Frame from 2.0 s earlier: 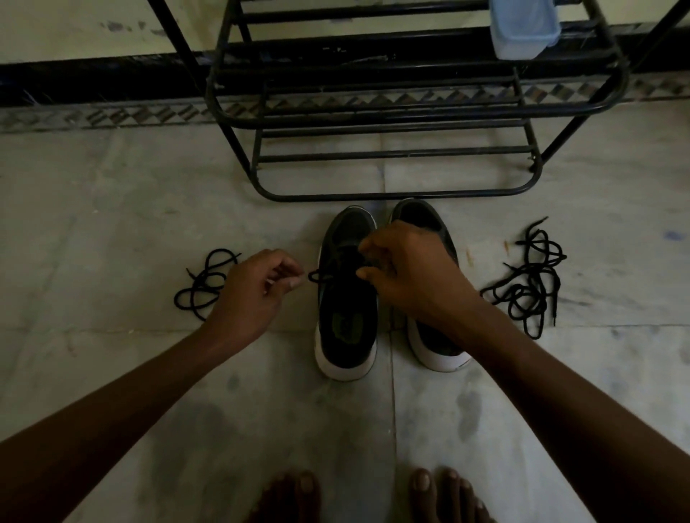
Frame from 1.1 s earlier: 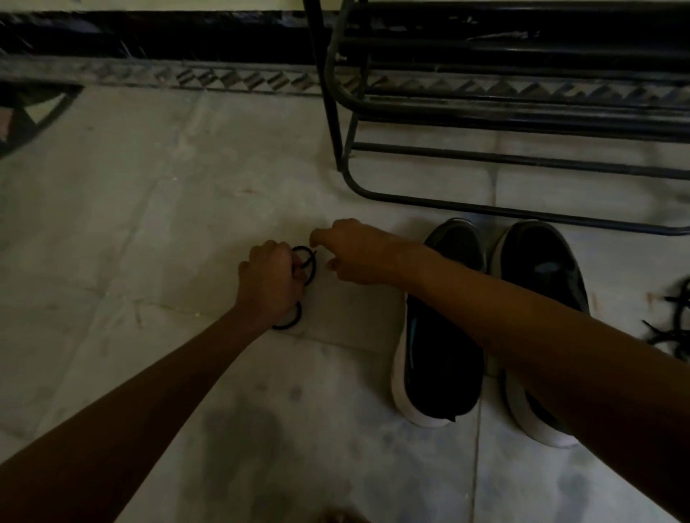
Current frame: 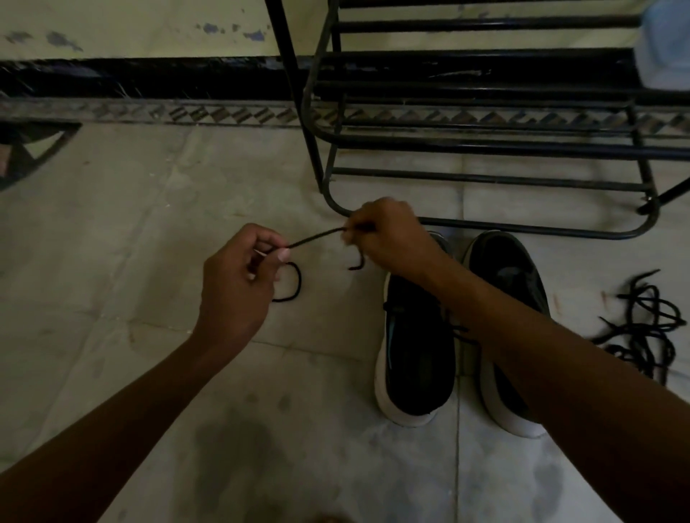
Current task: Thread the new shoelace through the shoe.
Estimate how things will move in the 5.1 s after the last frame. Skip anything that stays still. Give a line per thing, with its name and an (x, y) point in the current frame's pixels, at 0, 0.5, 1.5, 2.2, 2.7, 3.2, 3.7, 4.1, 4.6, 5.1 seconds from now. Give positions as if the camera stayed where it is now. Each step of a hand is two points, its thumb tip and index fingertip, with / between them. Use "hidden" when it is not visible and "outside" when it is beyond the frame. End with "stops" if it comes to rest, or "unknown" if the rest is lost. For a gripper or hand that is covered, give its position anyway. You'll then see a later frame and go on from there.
black shoelace: (307, 242) (319, 258) (336, 239) (363, 225) (366, 290) (379, 282) (382, 280) (373, 276) (359, 278) (354, 278)
left hand: (283, 248)/(283, 246) (285, 242)/(286, 238) (291, 245)/(289, 242) (270, 237)/(274, 233) (332, 253)/(336, 249) (345, 266)/(349, 257) (348, 278)/(355, 268) (323, 263)/(322, 265) (321, 239)/(335, 239) (322, 238)/(329, 230)
right hand: (346, 233)/(343, 234) (352, 230)/(345, 237) (380, 235)/(373, 242) (440, 213)/(448, 227) (392, 270)/(372, 269) (418, 231)/(418, 233) (444, 220)/(450, 222) (400, 242)/(401, 237) (364, 227)/(363, 235) (356, 246)/(353, 249)

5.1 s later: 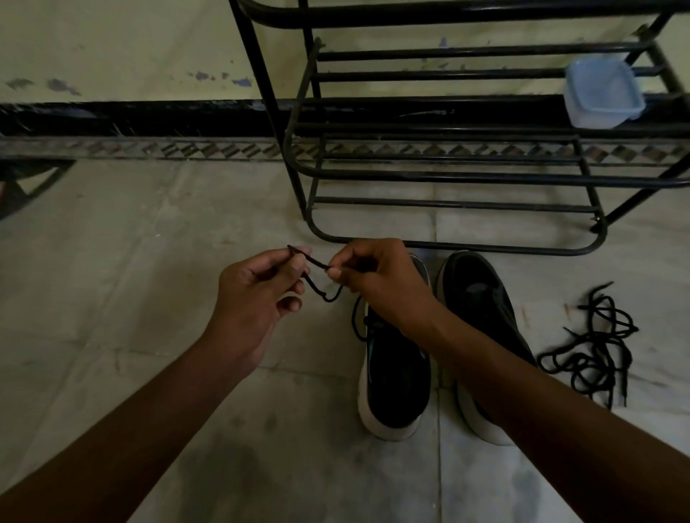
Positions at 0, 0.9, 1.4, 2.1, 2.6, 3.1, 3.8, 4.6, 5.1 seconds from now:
black shoelace: (330, 295) (298, 277) (324, 289) (286, 285) (337, 278) (285, 272) (319, 300) (323, 347) (380, 353)
left hand: (301, 261)/(309, 253) (278, 243)/(283, 243) (316, 290)/(323, 283) (269, 249)/(273, 241) (330, 283)/(347, 287) (276, 227)/(285, 226) (271, 252)/(294, 246) (254, 245)/(274, 219) (357, 362)/(365, 379)
right hand: (333, 268)/(330, 270) (316, 293)/(312, 304) (337, 265)/(344, 274) (313, 319)/(322, 335) (351, 244)/(355, 255) (321, 306)/(314, 315) (368, 266)/(375, 287) (301, 284)/(292, 296) (426, 217)/(408, 230)

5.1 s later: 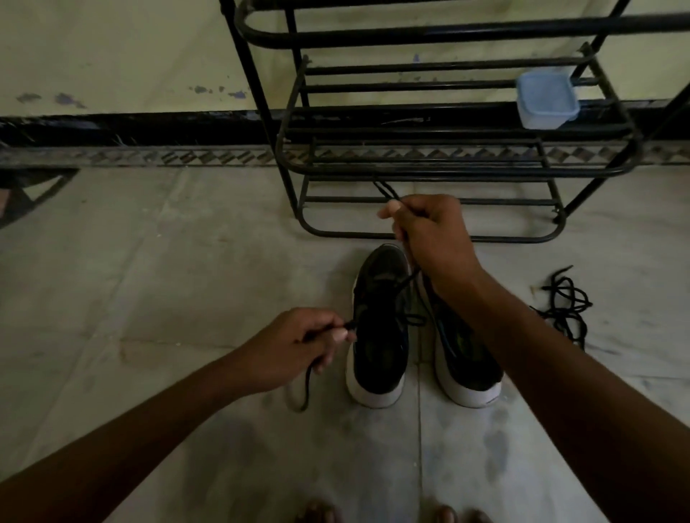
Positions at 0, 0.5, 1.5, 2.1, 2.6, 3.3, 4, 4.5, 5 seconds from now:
black shoelace: (361, 320) (534, 374) (532, 375) (533, 378) (531, 377) (532, 376) (532, 378) (532, 376) (519, 353)
left hand: (342, 329)/(349, 344) (503, 396)/(523, 375) (465, 287)/(462, 272) (470, 289)/(467, 274) (466, 284)/(462, 274) (467, 284)/(461, 274) (466, 284)/(465, 280) (453, 270)/(454, 270) (447, 256)/(441, 252)
right hand: (397, 202)/(382, 215) (496, 253)/(489, 265) (488, 275)/(484, 274) (491, 274)/(489, 279) (490, 270)/(482, 273) (489, 271)/(482, 275) (486, 277)/(476, 272) (491, 248)/(478, 258) (482, 252)/(472, 265)

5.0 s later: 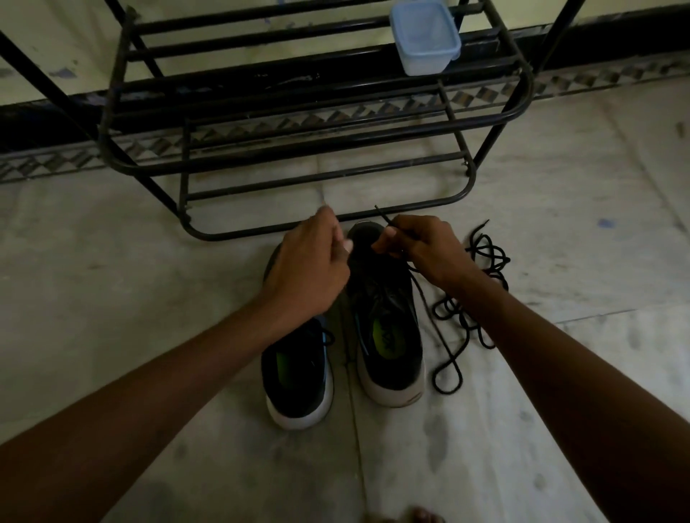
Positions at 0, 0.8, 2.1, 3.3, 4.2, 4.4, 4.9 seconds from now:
black shoelace: (440, 336) (419, 303) (363, 454) stops
left hand: (348, 244)/(340, 240) (361, 321)/(333, 344) (313, 200)/(318, 211) (348, 258)/(352, 249) (348, 254)/(348, 259) stops
right hand: (389, 228)/(382, 244) (386, 235)/(379, 248) (432, 206)/(421, 210) (402, 247)/(402, 249) (380, 261)/(381, 257) (381, 264)/(381, 260) (379, 270)/(377, 261)

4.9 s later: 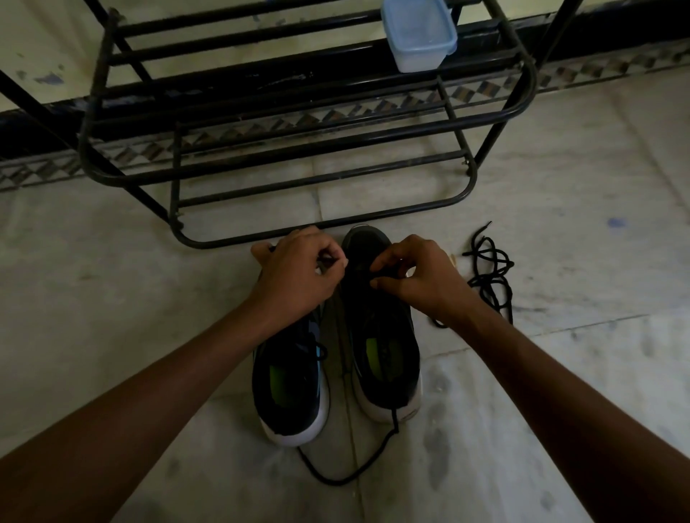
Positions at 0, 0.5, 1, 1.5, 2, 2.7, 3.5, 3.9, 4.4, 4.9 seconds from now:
black shoelace: (362, 470) (363, 470) (363, 471) (363, 470) (362, 471) (363, 470) (363, 470) (363, 473) (363, 469) (364, 489)
left hand: (342, 262)/(344, 264) (346, 267)/(348, 268) (346, 268)/(352, 269) (339, 269)/(342, 281) (347, 262)/(350, 275) (352, 274)/(355, 274) (344, 276)/(361, 260) (349, 278)/(361, 259) (347, 280)/(361, 230) (343, 278)/(361, 229)
right hand: (375, 279)/(372, 269) (374, 279)/(372, 270) (371, 279)/(368, 269) (371, 280)/(370, 270) (371, 280)/(366, 271) (365, 280)/(366, 277) (370, 276)/(369, 277) (420, 251)/(418, 250) (405, 276)/(400, 250) (470, 168)/(451, 188)

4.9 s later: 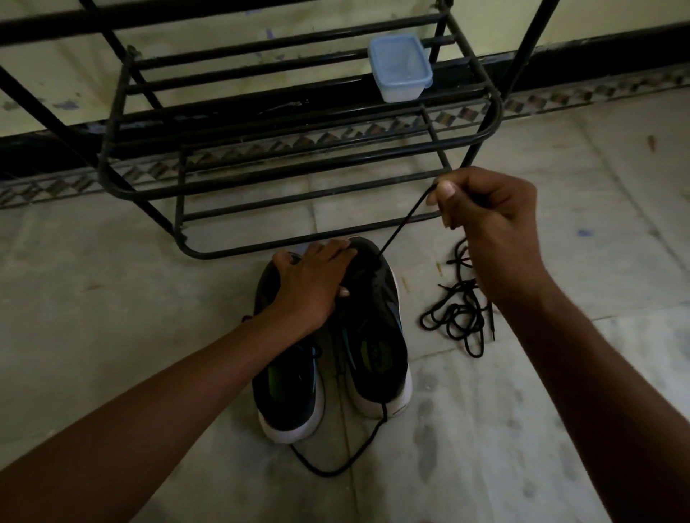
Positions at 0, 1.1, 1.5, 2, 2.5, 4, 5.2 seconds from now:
black shoelace: (354, 458) (355, 473) (353, 478) (313, 506) (305, 464) (416, 16) hidden
left hand: (336, 285)/(352, 239) (354, 266)/(357, 256) (302, 282)/(299, 281) (285, 319)/(277, 322) (283, 302)/(301, 294) (294, 41)/(309, 50) (322, 4)/(335, 33)
right hand: (441, 183)/(427, 200) (377, 244)/(372, 240) (368, 285)/(382, 273) (325, 461)/(321, 438) (335, 468)/(310, 454) outside outside

